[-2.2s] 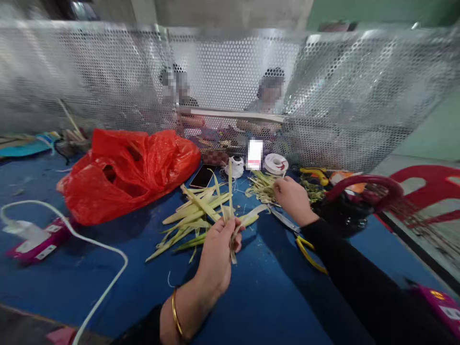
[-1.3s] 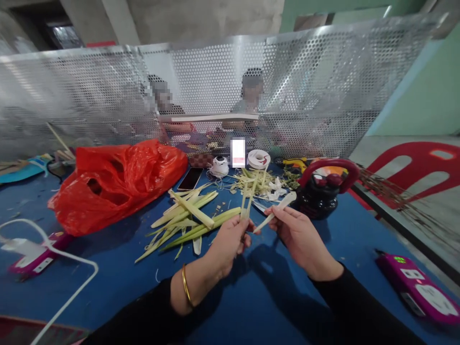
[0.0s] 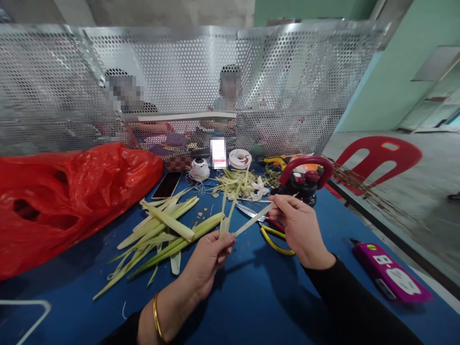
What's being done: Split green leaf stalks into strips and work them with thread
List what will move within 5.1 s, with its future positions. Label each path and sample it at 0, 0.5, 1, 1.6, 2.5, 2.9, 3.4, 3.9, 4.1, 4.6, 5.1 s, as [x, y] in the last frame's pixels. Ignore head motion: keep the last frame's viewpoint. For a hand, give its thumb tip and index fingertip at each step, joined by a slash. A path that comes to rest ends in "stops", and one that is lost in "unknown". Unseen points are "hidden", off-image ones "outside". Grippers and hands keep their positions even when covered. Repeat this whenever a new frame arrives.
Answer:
bunch of green leaf strips: [224, 226] [224, 229] [217, 222] [189, 217] [212, 219] [231, 239] [235, 242] [219, 231] [220, 231] [219, 230] [235, 233]
pale leaf strip: [254, 219] [254, 222] [248, 215] [221, 184] hidden hidden hidden hidden hidden hidden hidden
tapered green leaf strip: hidden hidden hidden hidden [237, 224] [245, 231] [240, 231] hidden hidden hidden hidden
left hand: [238, 234]/[230, 245] [240, 234]/[233, 247] [223, 223]/[230, 232] [196, 216]/[201, 218] [219, 223]/[224, 228] [240, 237]/[247, 243] [243, 238]/[245, 247] [221, 223]/[224, 227] [222, 226]/[225, 228] [222, 225]/[225, 227] [233, 229]/[241, 248]
right hand: [274, 194]/[272, 198] [274, 197]/[274, 200] [280, 193]/[277, 192] [216, 181]/[219, 181] [235, 216]/[239, 217] [244, 225]/[248, 227] [241, 228]/[245, 229] [226, 259]/[231, 233] [226, 259]/[230, 234] [224, 266]/[231, 234] [237, 233]/[237, 245]

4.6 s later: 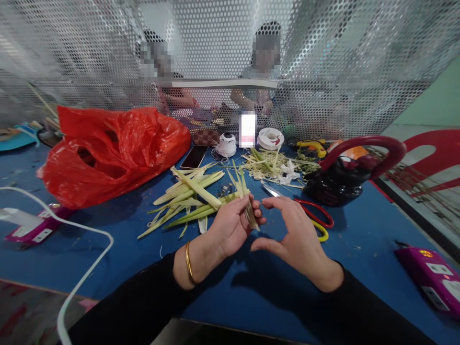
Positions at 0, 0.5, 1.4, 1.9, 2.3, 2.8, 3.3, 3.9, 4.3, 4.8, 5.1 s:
bunch of green leaf strips: [247, 200] [266, 205] [279, 203] [255, 237] [249, 237] [253, 245] [258, 237] [254, 231] [231, 235] [225, 243] [204, 226]
left hand: [250, 197]/[254, 198] [266, 200]/[270, 220] [268, 208]/[266, 225] [274, 210]/[273, 221] [278, 215]/[271, 224] [280, 219]/[281, 228] [267, 203]/[269, 205] [242, 185]/[246, 185] [243, 189]/[247, 190] [239, 196]/[243, 197] [200, 180]/[202, 178]
right hand: [252, 232]/[262, 205] [268, 205]/[265, 217] [301, 187]/[303, 193] [270, 212]/[271, 218] [273, 209]/[273, 212] [273, 214]/[278, 221] [276, 201]/[259, 209] [271, 211]/[241, 240] [256, 221]/[240, 237] [243, 232]/[242, 229] [238, 199]/[236, 200]

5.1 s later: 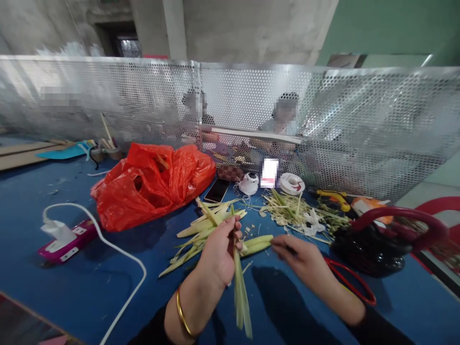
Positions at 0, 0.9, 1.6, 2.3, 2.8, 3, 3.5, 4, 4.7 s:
bunch of green leaf strips: [239, 273] [241, 273] [248, 273] [247, 276] [270, 285] [271, 291] [249, 272] [260, 289] [258, 288]
spool of white thread: [249, 184] [260, 180] [315, 242] [314, 241] [308, 270] [296, 269] [296, 260] [302, 263] [302, 263]
left hand: [236, 219]/[238, 218] [239, 222]/[243, 221] [256, 226]/[261, 226] [257, 231]/[262, 234] [293, 257]/[296, 271] [295, 267]/[297, 274] [268, 236]/[274, 238] [289, 265]/[288, 272] [288, 267]/[286, 272]
right hand: [272, 247]/[268, 247] [257, 179]/[267, 169] [323, 251]/[328, 226] [330, 244]/[325, 227] [311, 241]/[293, 245] [301, 240]/[290, 243] [269, 296]/[262, 293] [274, 301]/[264, 303] [351, 249]/[343, 232]

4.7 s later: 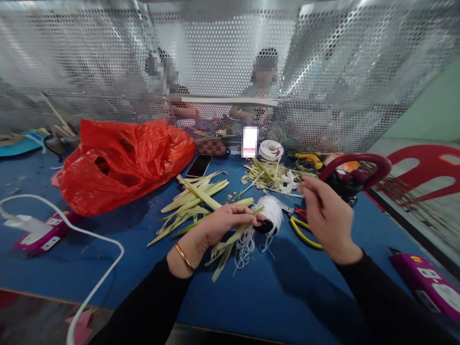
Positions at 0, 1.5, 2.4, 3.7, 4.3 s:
bunch of green leaf strips: [231, 241] [241, 245] [229, 234] [242, 273] [238, 274]
spool of white thread: [268, 216] [279, 223] [259, 212] stops
left hand: [257, 220]/[256, 224] [269, 232]/[268, 241] [247, 201]/[247, 205] [249, 220]/[253, 223] [247, 221]/[250, 224]
right hand: [309, 196]/[303, 184] [309, 190]/[307, 203] [327, 144]/[320, 158] [330, 278]/[337, 300] [379, 273]/[384, 302]

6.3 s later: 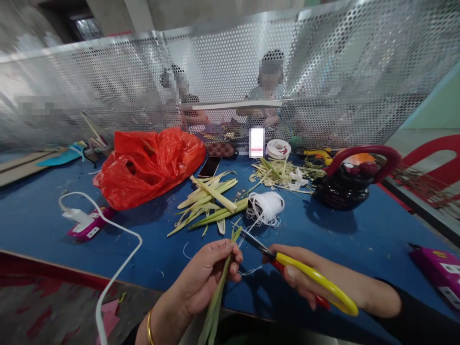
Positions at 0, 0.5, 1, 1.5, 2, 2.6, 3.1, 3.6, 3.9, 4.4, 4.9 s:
bunch of green leaf strips: [220, 290] [207, 261] [221, 214] [221, 218] [221, 216] [258, 231] [270, 236] [267, 240] stops
spool of white thread: [266, 208] [266, 208] [266, 208] [258, 178] [234, 158] [238, 155] stops
scissors with red and yellow handles: [284, 264] [298, 258] [318, 236] stops
length of white thread: [246, 270] [227, 250] hidden hidden hidden [265, 201] [277, 210] [280, 210] [286, 202] [304, 213] [272, 211]
left hand: [238, 244]/[238, 252] [219, 220]/[221, 222] [220, 178]/[221, 176] [221, 184]/[222, 184] [221, 183]/[222, 183] [260, 192]/[264, 194] [274, 203]/[275, 206] [273, 206]/[276, 207] [267, 204]/[271, 205] [261, 202]/[264, 201] [267, 201]/[271, 203]
right hand: [280, 271]/[271, 274] [309, 263]/[287, 245] [276, 213]/[282, 185] [256, 178]/[256, 168] [235, 164]/[227, 151] [284, 205]/[283, 207] [279, 211]/[278, 217] [286, 205]/[288, 214] [303, 195]/[303, 203] [358, 182]/[359, 180] [327, 196]/[318, 197]

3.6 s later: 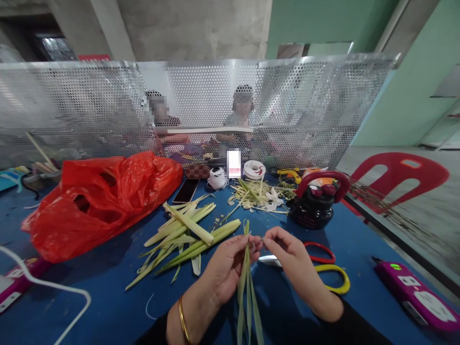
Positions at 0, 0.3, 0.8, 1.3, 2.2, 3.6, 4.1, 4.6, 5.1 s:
bunch of green leaf strips: [247, 282] [245, 281] [241, 279] [244, 279] [229, 273] [218, 270] [230, 259] [219, 248] [221, 258]
length of white thread: [259, 242] [264, 233] [281, 244] [250, 244] [277, 236] [253, 248] [254, 248] [244, 237] [248, 244]
left hand: [252, 238]/[254, 239] [246, 236]/[250, 237] [240, 233]/[243, 232] [245, 233]/[249, 235] [248, 231]/[247, 234] [254, 250]/[253, 258] [254, 249]/[258, 256] [242, 231]/[239, 229] [243, 251]/[253, 254]
right hand: [263, 237]/[267, 246] [278, 225]/[279, 233] [323, 210]/[324, 207] [300, 225]/[293, 226] unknown

